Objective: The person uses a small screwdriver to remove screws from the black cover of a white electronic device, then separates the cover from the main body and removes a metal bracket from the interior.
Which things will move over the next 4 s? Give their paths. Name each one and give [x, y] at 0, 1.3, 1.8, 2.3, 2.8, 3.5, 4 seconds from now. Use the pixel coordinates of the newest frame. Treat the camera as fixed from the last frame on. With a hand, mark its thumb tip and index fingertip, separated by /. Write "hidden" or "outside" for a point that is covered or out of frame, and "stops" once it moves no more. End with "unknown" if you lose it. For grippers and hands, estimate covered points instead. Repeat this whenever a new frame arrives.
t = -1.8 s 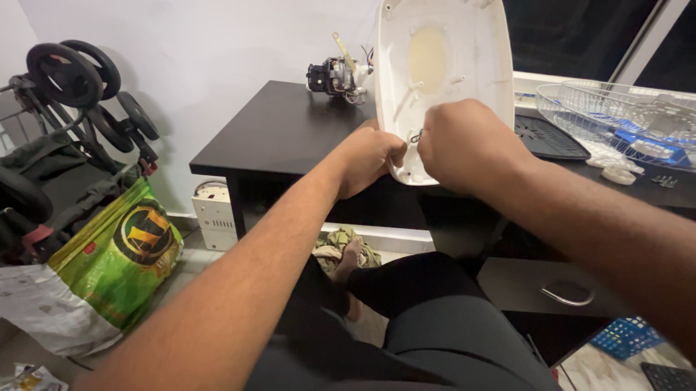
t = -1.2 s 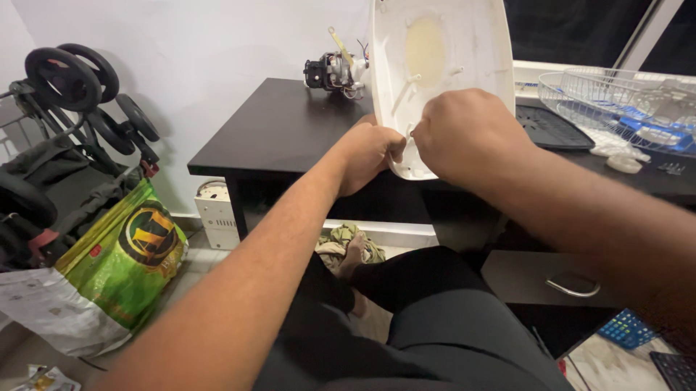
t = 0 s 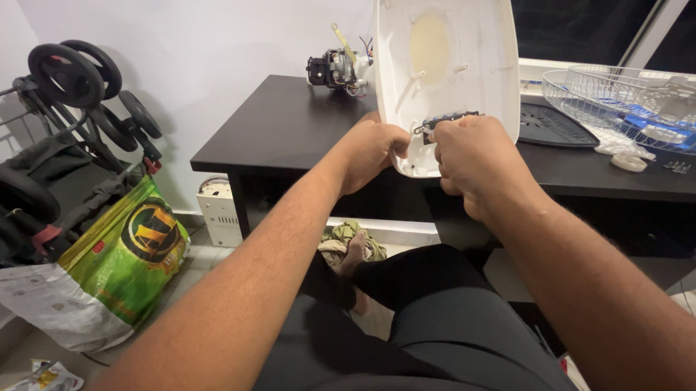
left hand: [407, 147]/[423, 132] [406, 146]/[416, 138] [401, 146]/[414, 133] [407, 152]/[406, 154] [407, 146]/[411, 145] stops
right hand: [437, 134]/[431, 145] [435, 126]/[443, 134] [442, 132]/[437, 131] [439, 122]/[450, 143] [445, 130]/[426, 129] [432, 137]/[422, 127] [438, 130]/[420, 129]

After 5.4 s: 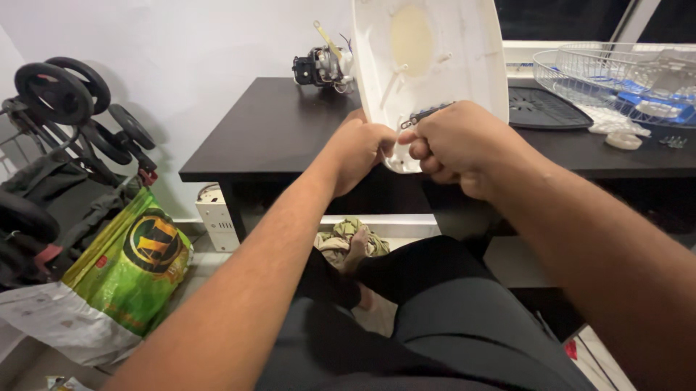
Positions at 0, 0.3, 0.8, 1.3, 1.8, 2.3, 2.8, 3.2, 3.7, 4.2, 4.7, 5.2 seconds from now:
left hand: [389, 146]/[386, 154] [397, 140]/[403, 146] [391, 145]/[412, 136] [394, 145]/[410, 136] [390, 146]/[400, 141] [389, 145]/[401, 142] [389, 144]/[399, 138] [392, 138]/[405, 135] [392, 138]/[392, 149] [390, 142]/[393, 146] [389, 143]/[392, 149] [391, 141]/[395, 144]
right hand: [418, 130]/[407, 142] [422, 132]/[411, 138] [422, 133]/[407, 129] [419, 131]/[407, 123] [423, 132]/[401, 122] [424, 123]/[397, 122] [422, 127]/[401, 121] [419, 122]/[401, 123] [415, 123]/[412, 134] [426, 131]/[436, 139] [428, 149]/[438, 148] [410, 125]/[422, 130]

